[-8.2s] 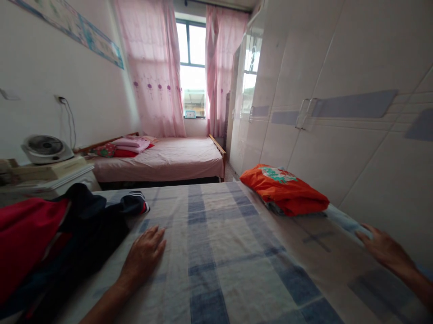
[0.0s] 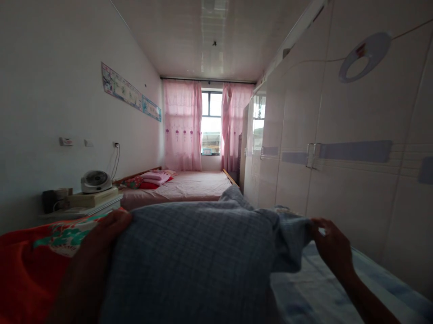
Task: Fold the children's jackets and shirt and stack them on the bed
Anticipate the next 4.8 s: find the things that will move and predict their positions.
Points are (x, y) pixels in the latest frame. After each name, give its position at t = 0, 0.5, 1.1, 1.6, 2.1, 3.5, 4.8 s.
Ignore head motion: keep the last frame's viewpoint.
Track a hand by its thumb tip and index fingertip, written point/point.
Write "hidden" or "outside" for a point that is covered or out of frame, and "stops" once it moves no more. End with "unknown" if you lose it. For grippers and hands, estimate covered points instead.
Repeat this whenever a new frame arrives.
light blue tweed jacket: (200, 257) (221, 266) (222, 270) (222, 277) (221, 300) (207, 300) (227, 320)
left hand: (131, 218)/(131, 229) (175, 282)/(173, 268) (178, 292)/(178, 276) (181, 291)/(182, 277) (182, 291)/(182, 281) (126, 264)/(133, 271) (137, 286)/(144, 271)
right hand: (313, 225)/(312, 223) (323, 264)/(325, 258) (318, 271)/(316, 265) (317, 270)/(316, 265) (278, 285)/(276, 270) (293, 262)/(289, 258) (336, 286)/(322, 270)

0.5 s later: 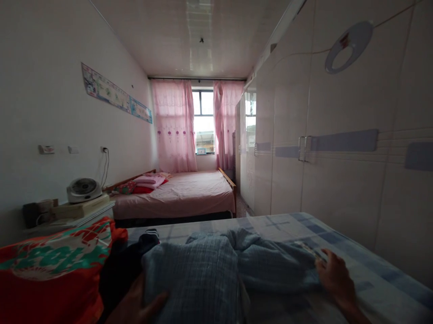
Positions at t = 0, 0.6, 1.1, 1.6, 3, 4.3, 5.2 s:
light blue tweed jacket: (216, 270) (218, 273) (218, 280) (218, 307) (200, 309) outside (220, 319)
left hand: (165, 294)/(164, 277) (170, 303)/(171, 285) (173, 302)/(175, 286) (173, 302)/(174, 290) (107, 280)/(118, 286) (120, 304)/(130, 285) (135, 250)/(138, 224)
right hand: (320, 258)/(322, 252) (315, 266)/(313, 259) (314, 265)/(313, 259) (275, 285)/(273, 269) (289, 260)/(285, 256) (333, 282)/(318, 266) (272, 312)/outside

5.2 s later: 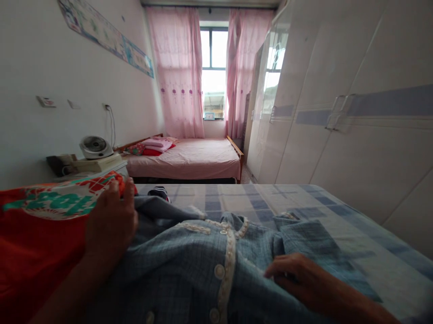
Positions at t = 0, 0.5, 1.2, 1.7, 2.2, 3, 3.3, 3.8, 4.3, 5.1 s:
light blue tweed jacket: (223, 265) (225, 266) (221, 232) (222, 254) (222, 265) (220, 253) (222, 265) (219, 274) (225, 254) (210, 230)
left hand: (140, 203)/(140, 179) (190, 241)/(192, 226) (187, 175)/(180, 163) (139, 280)/(145, 261) outside/(144, 303) (125, 257)/(130, 231) (102, 313)/(120, 285) outside/(134, 313) (232, 287)/(238, 265) (193, 216)/(213, 218)
right hand: (275, 267)/(265, 275) (270, 233)/(266, 233) (260, 164)/(260, 156) (319, 270)/(312, 261) outside/(306, 284) unknown

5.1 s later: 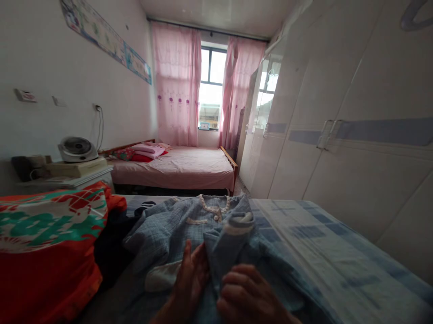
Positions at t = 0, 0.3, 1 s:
light blue tweed jacket: (213, 257) (218, 261) (224, 260)
right hand: (228, 295)/(222, 301) (249, 265)/(239, 260) (289, 248)/(279, 236)

